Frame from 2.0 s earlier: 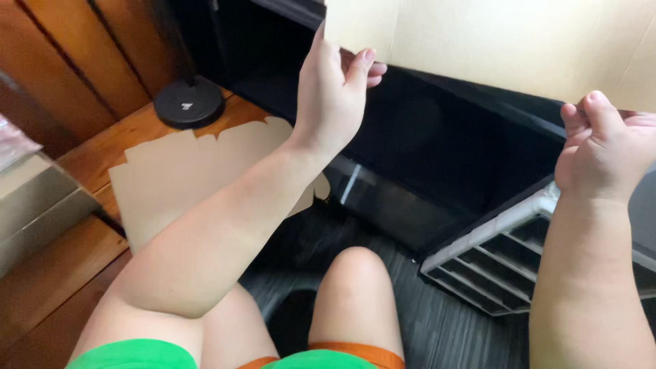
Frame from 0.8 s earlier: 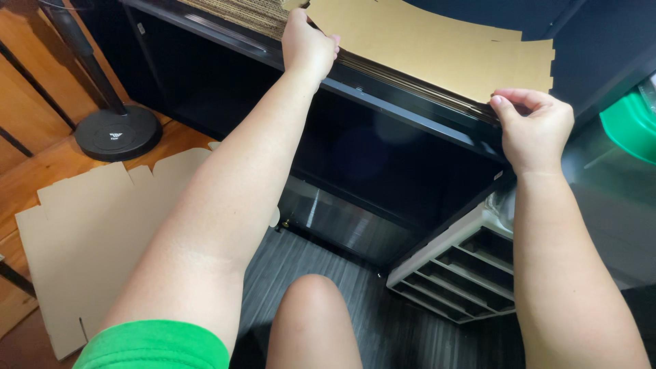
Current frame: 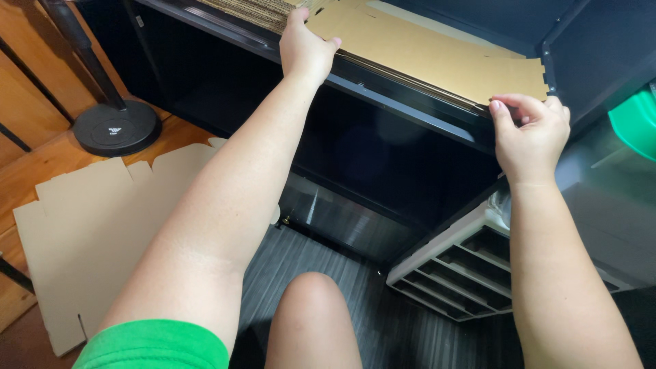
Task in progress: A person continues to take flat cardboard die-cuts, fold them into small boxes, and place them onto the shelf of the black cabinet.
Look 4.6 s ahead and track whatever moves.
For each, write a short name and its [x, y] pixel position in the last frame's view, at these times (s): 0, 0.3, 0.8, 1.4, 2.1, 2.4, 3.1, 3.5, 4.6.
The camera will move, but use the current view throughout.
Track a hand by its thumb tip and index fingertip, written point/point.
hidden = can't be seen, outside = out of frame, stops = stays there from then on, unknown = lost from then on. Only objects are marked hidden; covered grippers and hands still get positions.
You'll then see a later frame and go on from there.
flat brown cardboard die-cut: [430, 53] [422, 59] [259, 47] stops
flat brown cardboard die-cut: [121, 225] [121, 225] [121, 225] [121, 225] [118, 229] [103, 230] stops
left hand: [335, 40]/[305, 11] [335, 43]/[309, 18] [314, 38]/[297, 23] [128, 217]/[112, 212] [94, 266]/[79, 264] [85, 266]/[57, 259] stops
right hand: [496, 102]/[497, 97] [492, 106]/[494, 100] [497, 109]/[511, 95] [319, 178]/[317, 170] [266, 207]/[280, 198] [265, 212]/[278, 201] stops

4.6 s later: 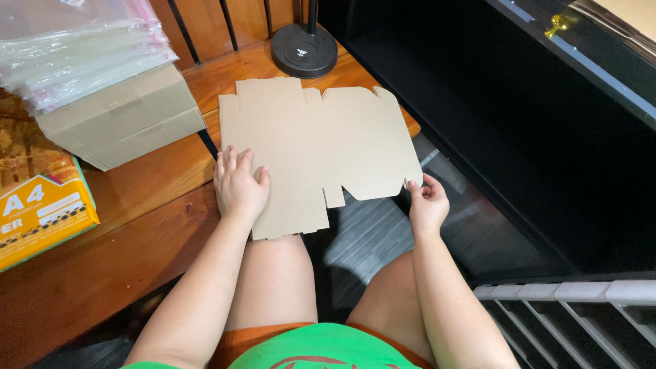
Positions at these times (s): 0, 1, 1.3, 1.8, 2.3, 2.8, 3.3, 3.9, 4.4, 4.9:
flat brown cardboard die-cut: [313, 150] [330, 143] [317, 144] [263, 132] [268, 133] [297, 148] [325, 169] [319, 138] [326, 140] [325, 143]
left hand: [266, 171]/[250, 154] [264, 170]/[250, 153] [247, 152]/[243, 146] [211, 122]/[225, 118] [234, 148]/[234, 122] [246, 159]/[246, 139] [280, 153]/[281, 148] [300, 156]/[291, 148] [270, 161]/[257, 150] [274, 170]/[268, 150]
right hand: [413, 183]/[425, 176] [423, 141]/[441, 124] [348, 159]/[368, 120] [328, 182]/[335, 163] [337, 171]/[335, 168] [350, 171]/[347, 159] [396, 161]/[374, 157] [359, 177]/[365, 171] [372, 176]/[387, 162] [374, 179]/[387, 160]

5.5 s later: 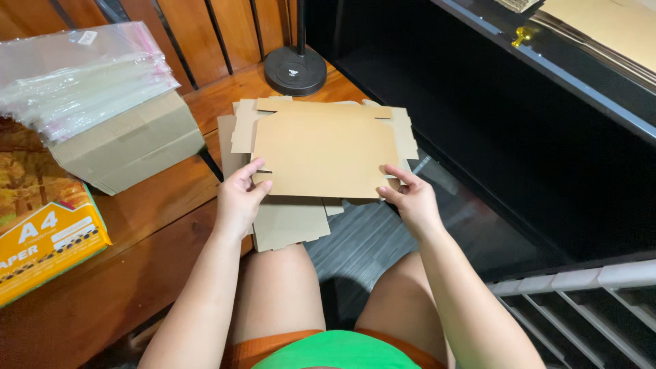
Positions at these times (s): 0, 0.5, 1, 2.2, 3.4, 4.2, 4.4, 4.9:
flat brown cardboard die-cut: [323, 150] [446, 115] outside outside outside outside stops
left hand: [266, 187]/[257, 164] [341, 166]/[338, 126] [568, 87]/[576, 27] [608, 25]/outside [598, 35]/[594, 22] [392, 110]/[388, 90] [299, 166]/[295, 154] [255, 194]/[248, 181]
right hand: [376, 189]/[386, 164] [526, 205]/[547, 164] outside outside outside outside [502, 172]/[508, 167] [421, 191]/[426, 186]

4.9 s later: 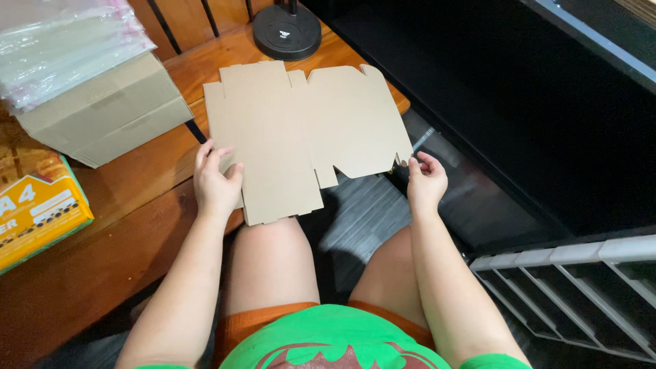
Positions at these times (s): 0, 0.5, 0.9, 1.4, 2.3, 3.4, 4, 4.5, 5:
flat brown cardboard die-cut: [299, 135] [293, 133] [292, 132] [292, 130] [295, 128] [227, 126] [229, 122] [245, 117] [314, 75]
left hand: [238, 163]/[229, 149] [247, 164]/[220, 146] [248, 163]/[221, 146] [247, 162]/[223, 147] [248, 162]/[223, 146] [166, 127]/[192, 129] [195, 142]/[194, 124] [200, 148]/[201, 135] [252, 133]/[261, 132]
right hand: [413, 160]/[419, 155] [399, 157]/[414, 151] [395, 158]/[413, 152] [398, 158]/[413, 151] [412, 144]/[421, 137] [296, 158]/[303, 148] [294, 152]/[305, 146] [312, 141]/[315, 131] [329, 136]/[334, 127]

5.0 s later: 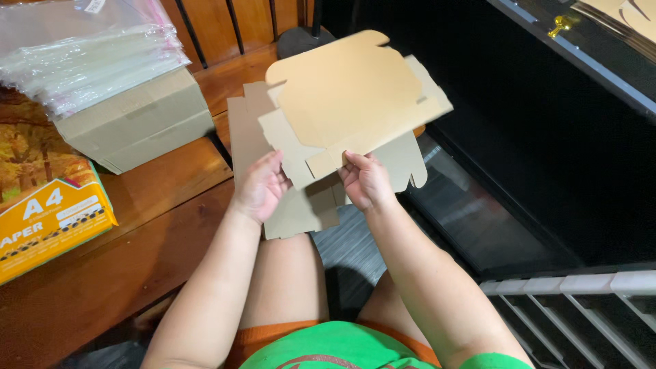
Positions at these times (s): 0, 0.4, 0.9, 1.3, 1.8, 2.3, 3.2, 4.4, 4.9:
flat brown cardboard die-cut: [351, 103] [356, 128] [336, 136] [334, 138] [388, 115] outside outside outside outside
left hand: [281, 151]/[288, 151] [306, 162]/[299, 156] [274, 162]/[266, 158] [270, 165]/[261, 161] [281, 161]/[275, 151] [520, 72]/[513, 56] outside/[636, 1] [633, 14]/outside [635, 8]/outside
right hand: [349, 157]/[354, 148] [345, 160]/[355, 152] [402, 165]/[402, 165] [402, 176]/[410, 168] [470, 186]/[486, 171] outside outside outside outside

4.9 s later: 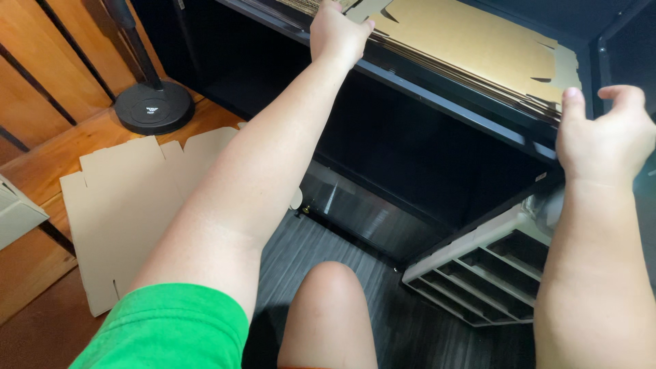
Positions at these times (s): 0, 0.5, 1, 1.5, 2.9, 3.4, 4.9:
flat brown cardboard die-cut: [466, 43] [366, 21] stops
flat brown cardboard die-cut: [149, 200] [149, 200] [149, 200] [149, 200] [143, 205] [142, 206] [39, 223]
left hand: [368, 19]/[341, 6] [272, 130]/[261, 117] [90, 239]/[74, 235] [92, 252]/[75, 247] [95, 252]/[75, 241] [96, 252]/[76, 241] [45, 238]/[44, 219]
right hand: [575, 90]/[604, 95] [439, 122]/[444, 120] [303, 191]/[306, 184] [294, 193]/[308, 187] [286, 199]/[299, 186] [287, 198]/[299, 185] [199, 243]/[205, 212]

